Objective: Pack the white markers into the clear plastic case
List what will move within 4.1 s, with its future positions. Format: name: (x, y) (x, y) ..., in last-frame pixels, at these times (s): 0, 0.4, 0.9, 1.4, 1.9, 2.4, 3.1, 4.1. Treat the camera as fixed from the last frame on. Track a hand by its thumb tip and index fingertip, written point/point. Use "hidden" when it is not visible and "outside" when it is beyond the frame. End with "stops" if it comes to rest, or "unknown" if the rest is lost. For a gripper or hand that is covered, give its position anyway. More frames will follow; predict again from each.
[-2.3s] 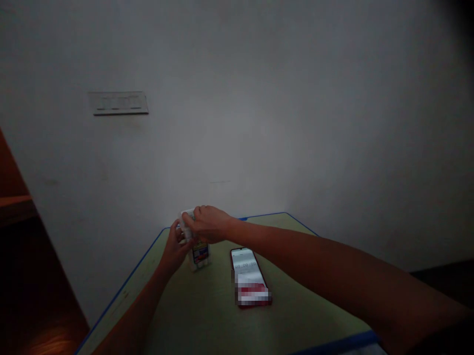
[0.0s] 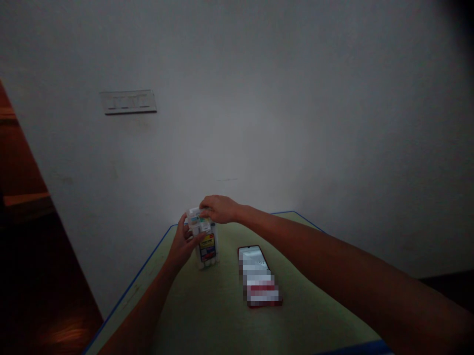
left hand: (203, 231)/(191, 214) (197, 223)/(192, 211) (205, 217)/(194, 204) (204, 222)/(194, 207) (198, 220)/(191, 207) (200, 223)/(191, 208) (202, 231)/(184, 205) (201, 231)/(187, 211)
right hand: (200, 215)/(201, 212) (204, 221)/(201, 210) (207, 232)/(203, 213) (205, 231)/(197, 215) (204, 230)/(195, 216) (200, 218)/(201, 210) (198, 196)/(207, 210) (268, 237)/(267, 242)

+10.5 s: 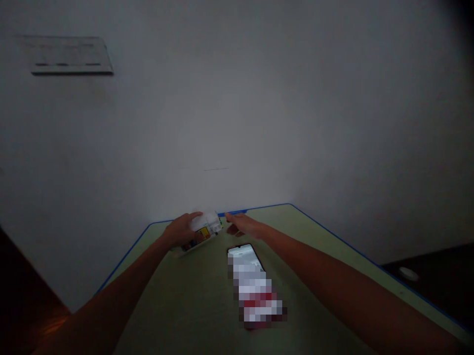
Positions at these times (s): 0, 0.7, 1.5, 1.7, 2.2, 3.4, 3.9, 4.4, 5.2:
clear plastic marker case: hidden (203, 241) (205, 236) (199, 237) (190, 239) (181, 231) (165, 242) (153, 235) hidden
bunch of white markers: hidden (215, 238) (224, 236) (221, 236) (227, 240) (244, 235) (240, 234) stops
bunch of white markers: hidden hidden hidden hidden hidden (217, 241) (218, 254) stops
right hand: (225, 214)/(224, 227) (238, 224)/(232, 233) (238, 248)/(234, 233) (239, 249)/(235, 233) (235, 258)/(228, 230) (245, 249)/(251, 232) (244, 243)/(245, 228) stops

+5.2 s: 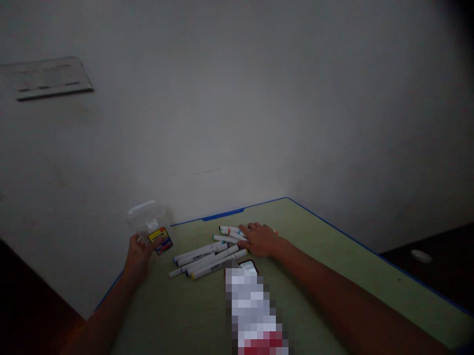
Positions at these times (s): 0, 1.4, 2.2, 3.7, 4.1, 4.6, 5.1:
bunch of white markers: (233, 236) (242, 241) (239, 244) (238, 246) (238, 247) (238, 248) (240, 251)
bunch of white markers: (207, 260) (216, 255) (215, 258) (213, 265) (213, 264) (214, 267) (212, 270)
right hand: (240, 243)/(241, 229) (252, 236)/(257, 232) (254, 234)/(258, 233) (254, 236)/(255, 236) (254, 242)/(254, 239) stops

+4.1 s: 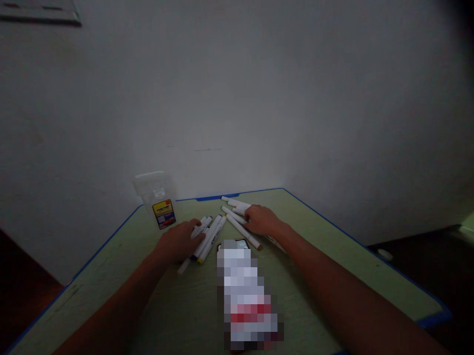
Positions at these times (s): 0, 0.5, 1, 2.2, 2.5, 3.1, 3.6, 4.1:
white marker with turquoise ends: (196, 231) (193, 237) (189, 233) (189, 211) (183, 204) (210, 204) (211, 209) (209, 208)
left hand: (203, 235)/(201, 225) (200, 235)/(199, 228) (197, 225)/(197, 226) (192, 208)/(187, 210) (187, 204)/(180, 201) (193, 206)/(194, 204) (197, 211)/(198, 210) (197, 210)/(196, 208)
right hand: (247, 223)/(247, 221) (249, 224)/(249, 221) (249, 223)/(248, 220) (248, 224)/(249, 222) (240, 210)/(243, 213) (235, 204)/(234, 205) (235, 201)/(242, 210) (235, 202)/(241, 210)

